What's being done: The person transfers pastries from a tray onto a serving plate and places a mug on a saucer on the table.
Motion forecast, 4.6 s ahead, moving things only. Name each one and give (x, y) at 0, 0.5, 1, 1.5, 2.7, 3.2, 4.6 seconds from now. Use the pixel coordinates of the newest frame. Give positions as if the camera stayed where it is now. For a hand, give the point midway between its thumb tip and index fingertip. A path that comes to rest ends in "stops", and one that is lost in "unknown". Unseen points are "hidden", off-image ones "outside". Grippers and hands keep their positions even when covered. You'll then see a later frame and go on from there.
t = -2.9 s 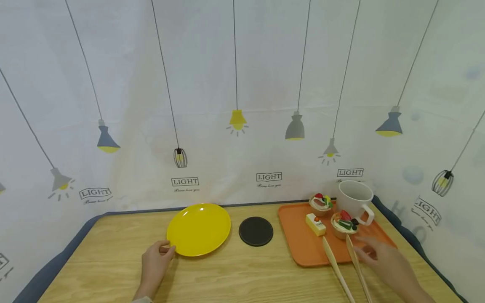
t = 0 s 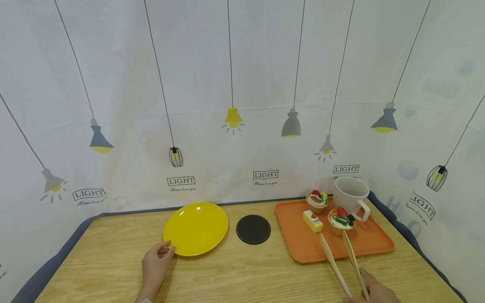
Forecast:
wooden tongs: (336, 269) (337, 269) (339, 268) (340, 266) (340, 259) (336, 251) (330, 244)
right hand: (349, 284) (349, 284) (352, 282) (356, 278) (351, 264) (347, 257) (340, 248)

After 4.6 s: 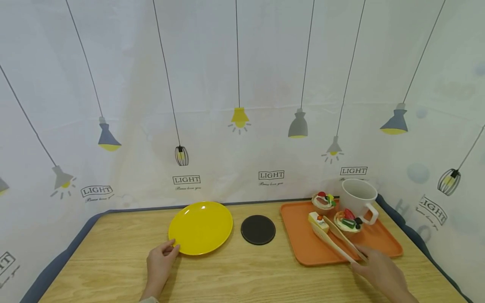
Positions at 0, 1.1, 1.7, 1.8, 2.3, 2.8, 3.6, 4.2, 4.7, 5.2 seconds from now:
wooden tongs: (336, 247) (336, 245) (336, 245) (336, 245) (337, 246) (337, 245) (332, 242) (325, 240) (317, 237) (303, 234)
yellow and white cake slice with red topping: (318, 221) (319, 221) (319, 221) (319, 221) (318, 222) (318, 222) (312, 219) (305, 216) (296, 215) (283, 213)
right hand: (346, 251) (348, 252) (349, 251) (349, 251) (349, 251) (350, 252) (344, 248) (337, 246) (330, 243) (317, 240)

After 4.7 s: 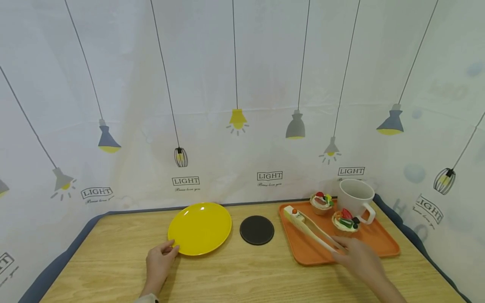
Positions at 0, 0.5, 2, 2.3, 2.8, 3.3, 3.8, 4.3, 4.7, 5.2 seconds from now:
wooden tongs: (314, 237) (301, 234) (279, 231) (274, 230) (267, 230) (260, 229) (254, 229) (244, 228) (239, 227) (235, 225)
yellow and white cake slice with red topping: (294, 215) (281, 213) (262, 213) (256, 212) (250, 213) (243, 211) (237, 212) (227, 212) (223, 212) (219, 211)
right hand: (328, 242) (314, 239) (294, 236) (288, 234) (283, 234) (277, 233) (270, 232) (261, 230) (256, 228) (251, 227)

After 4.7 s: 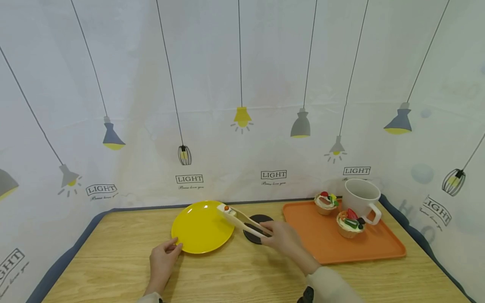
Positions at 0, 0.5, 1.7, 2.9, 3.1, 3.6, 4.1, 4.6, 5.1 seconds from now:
wooden tongs: (242, 226) (238, 224) (228, 220) (225, 219) (224, 220) (225, 221) stops
yellow and white cake slice with red topping: (227, 210) (222, 210) (213, 207) stops
right hand: (260, 227) (255, 226) (245, 224) (241, 220) (241, 221) (240, 222) stops

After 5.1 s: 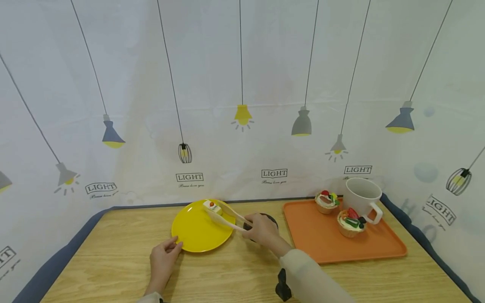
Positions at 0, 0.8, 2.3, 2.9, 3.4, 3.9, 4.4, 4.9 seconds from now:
wooden tongs: (227, 222) (229, 221) (241, 227) (257, 230) (270, 232) (280, 233) (291, 236) (306, 238)
right hand: (243, 224) (248, 222) (265, 226) (277, 228) (289, 230) (299, 233) (308, 235) (321, 239)

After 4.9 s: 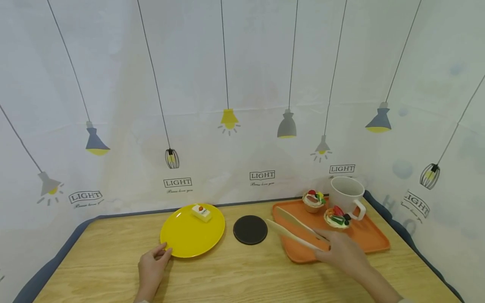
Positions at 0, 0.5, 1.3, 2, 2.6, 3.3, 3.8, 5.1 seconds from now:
wooden tongs: (294, 237) (303, 239) (312, 243) (321, 243) (328, 245) (341, 249) (347, 252) (366, 257)
right hand: (309, 237) (317, 239) (328, 244) (337, 245) (343, 247) (358, 253) (364, 256) (382, 264)

